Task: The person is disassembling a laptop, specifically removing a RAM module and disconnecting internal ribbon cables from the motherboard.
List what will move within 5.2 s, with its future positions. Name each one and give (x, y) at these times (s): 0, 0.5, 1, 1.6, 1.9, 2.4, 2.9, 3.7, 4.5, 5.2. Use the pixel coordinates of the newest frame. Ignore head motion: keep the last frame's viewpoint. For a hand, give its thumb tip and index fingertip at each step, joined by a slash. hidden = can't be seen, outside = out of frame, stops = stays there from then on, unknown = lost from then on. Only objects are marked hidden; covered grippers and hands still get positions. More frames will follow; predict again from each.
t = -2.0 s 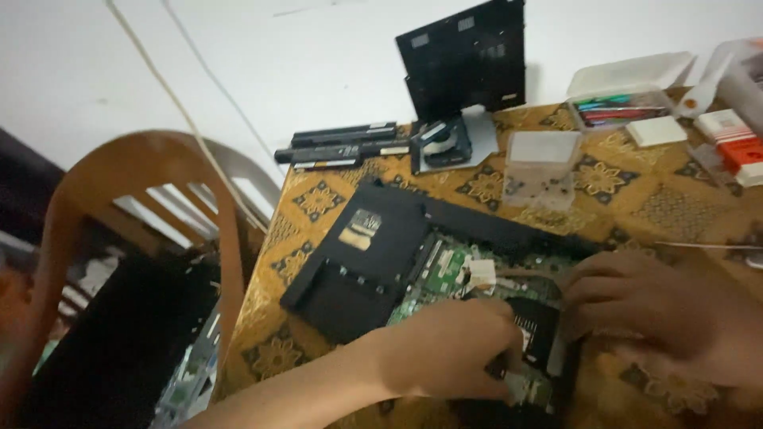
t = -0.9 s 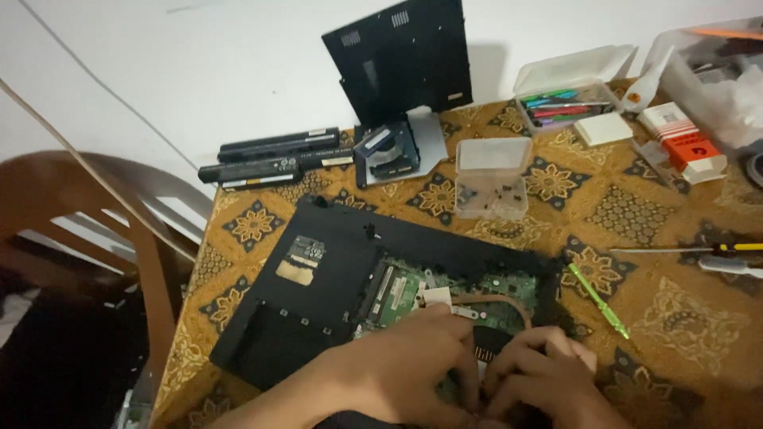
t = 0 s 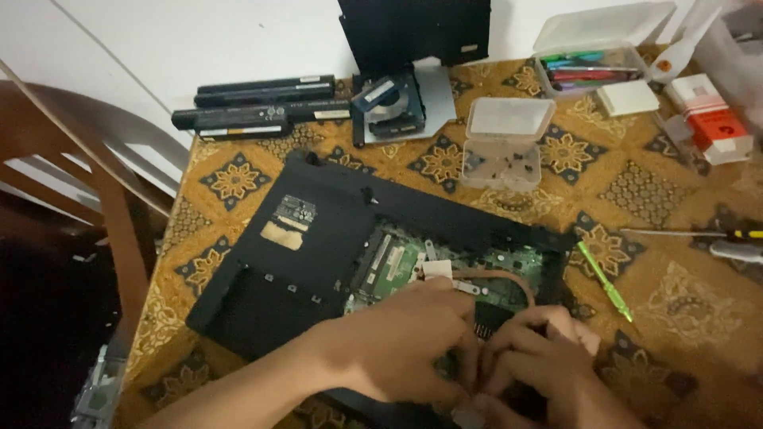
small wireless card with white label: (469, 414) (474, 411) (477, 393) (481, 370) (486, 349) (499, 295) (481, 273) (460, 254) stops
left hand: (467, 400)/(452, 393) (475, 398)/(462, 396) (477, 395)/(454, 404) (465, 372)/(408, 364) (473, 365)/(441, 358) (499, 308)/(460, 314) (484, 282)/(480, 263) (475, 248)/(465, 244) (471, 253)/(467, 247) (471, 255)/(468, 246)
right hand: (479, 389)/(483, 395) (478, 390)/(482, 400) (481, 391)/(481, 397) (498, 399)/(484, 379) (496, 362)/(484, 363) (531, 315)/(519, 298) (513, 295)/(515, 276) (495, 281)/(501, 270) (702, 141)/(718, 142) (681, 183)/(698, 157)

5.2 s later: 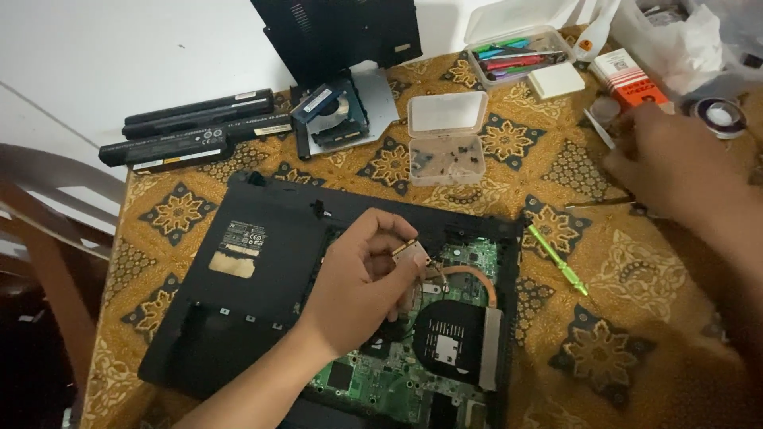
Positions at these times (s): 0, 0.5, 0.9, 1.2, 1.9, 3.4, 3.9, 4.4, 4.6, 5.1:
metal tweezers: (600, 130) (591, 155) (524, 215) (461, 272) (452, 264) stops
right hand: (611, 156)/(623, 130) (607, 180)/(614, 184) (581, 180)/(585, 169) (498, 283)/(487, 269) (493, 296)/(471, 259) (488, 291)/(466, 257) (488, 291)/(470, 262) (488, 293)/(468, 261) (482, 289)/(464, 266) (491, 300)/(472, 266)

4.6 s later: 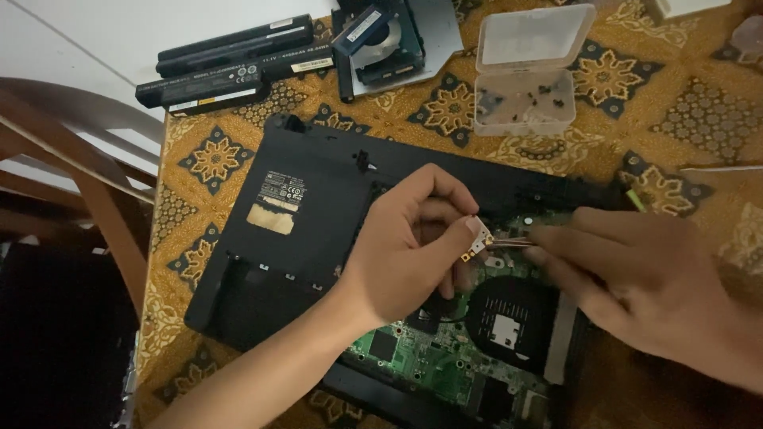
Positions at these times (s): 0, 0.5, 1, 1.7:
right hand: (550, 270)/(530, 242) (558, 282)/(539, 242) (547, 272)/(528, 248) (555, 286)/(533, 247)

